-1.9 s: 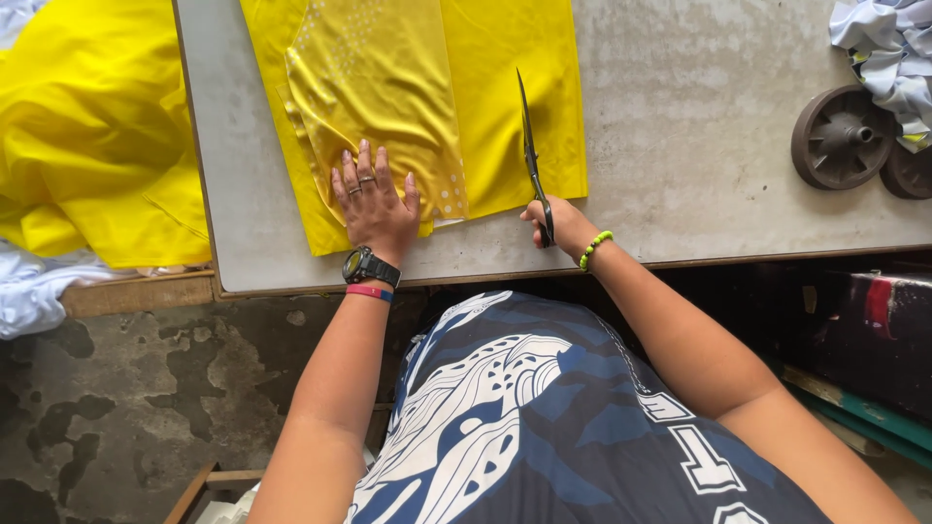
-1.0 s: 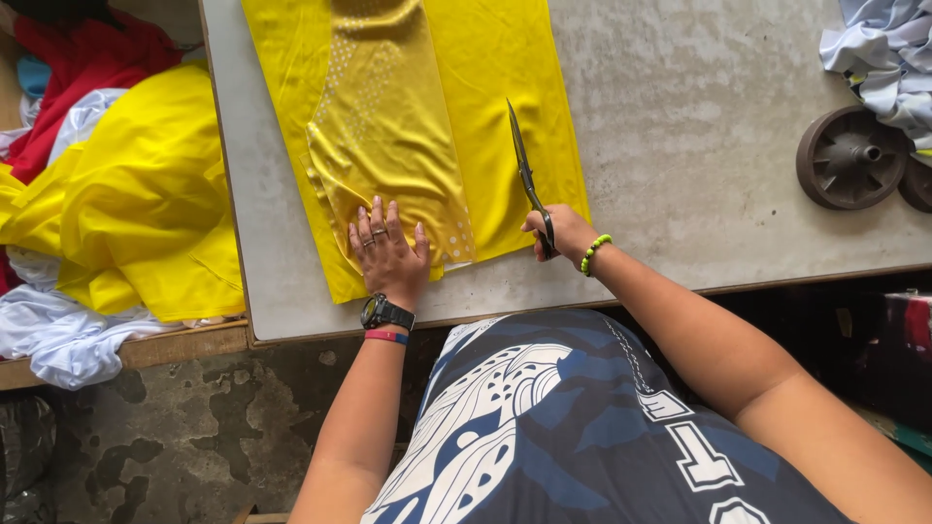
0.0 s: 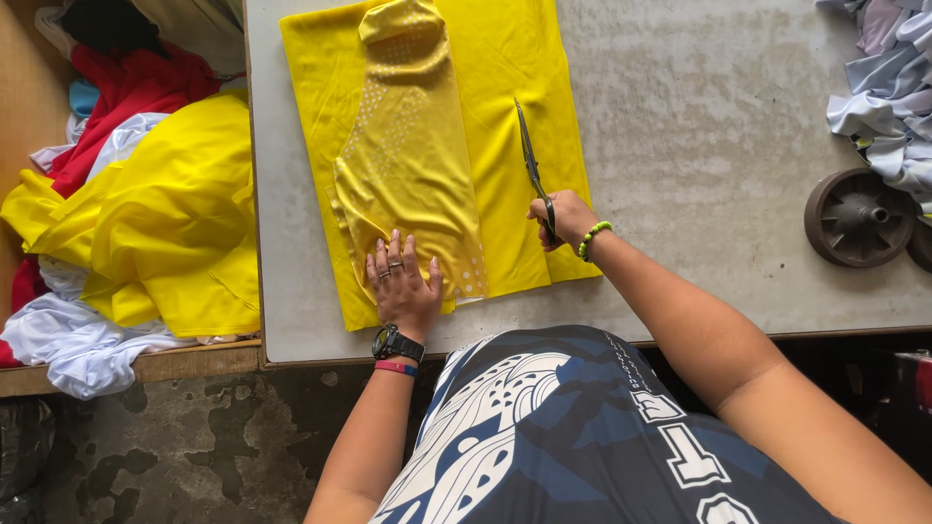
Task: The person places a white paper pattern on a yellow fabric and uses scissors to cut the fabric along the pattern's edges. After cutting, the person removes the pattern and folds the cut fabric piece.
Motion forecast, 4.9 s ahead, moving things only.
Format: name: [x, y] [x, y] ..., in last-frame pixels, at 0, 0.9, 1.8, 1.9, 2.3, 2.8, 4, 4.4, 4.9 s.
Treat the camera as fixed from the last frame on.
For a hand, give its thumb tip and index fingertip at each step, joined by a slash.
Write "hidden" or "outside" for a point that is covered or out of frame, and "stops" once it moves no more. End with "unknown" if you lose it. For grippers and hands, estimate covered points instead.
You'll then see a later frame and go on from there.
black tailor scissors: [533, 172] [522, 121] [513, 78] [512, 71] [514, 62] [509, 50] [663, 154] [668, 184] [668, 184]
narrow yellow fabric strip: [561, 134] [561, 134] [561, 134] [561, 134] [561, 134] [561, 134] [561, 134] [550, 289] [505, 505]
left hand: [433, 260]/[410, 235] [432, 260]/[409, 235] [433, 259]/[409, 234] [433, 259]/[409, 234] [433, 259]/[409, 234] [432, 261]/[410, 235] [435, 255]/[413, 233] [548, 287]/[509, 246] [563, 494]/outside
right hand: [527, 210]/[537, 220] [515, 166]/[525, 175] [506, 121]/[519, 137] [502, 115]/[516, 130] [506, 106]/[518, 121] [500, 96]/[514, 109] [636, 188]/[648, 188] [568, 351]/[575, 341] [517, 488]/[501, 479]

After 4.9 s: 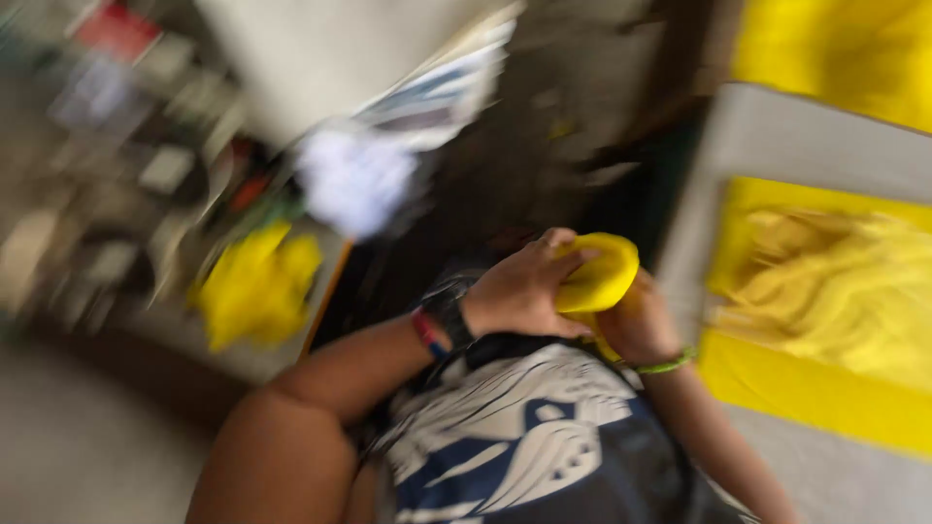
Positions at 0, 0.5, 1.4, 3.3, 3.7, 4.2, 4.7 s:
narrow yellow fabric strip: [597, 272] [217, 295] [297, 246] hidden hidden hidden hidden
large loose yellow fabric: [837, 55] [837, 55] [837, 55] outside [833, 108] [832, 110] [839, 95]
left hand: [591, 333]/[600, 260] [238, 301]/[210, 297] [534, 201]/[530, 190] outside outside outside outside
right hand: [581, 283]/[590, 270] [545, 318]/[534, 307] [670, 370]/[658, 360] outside outside outside outside

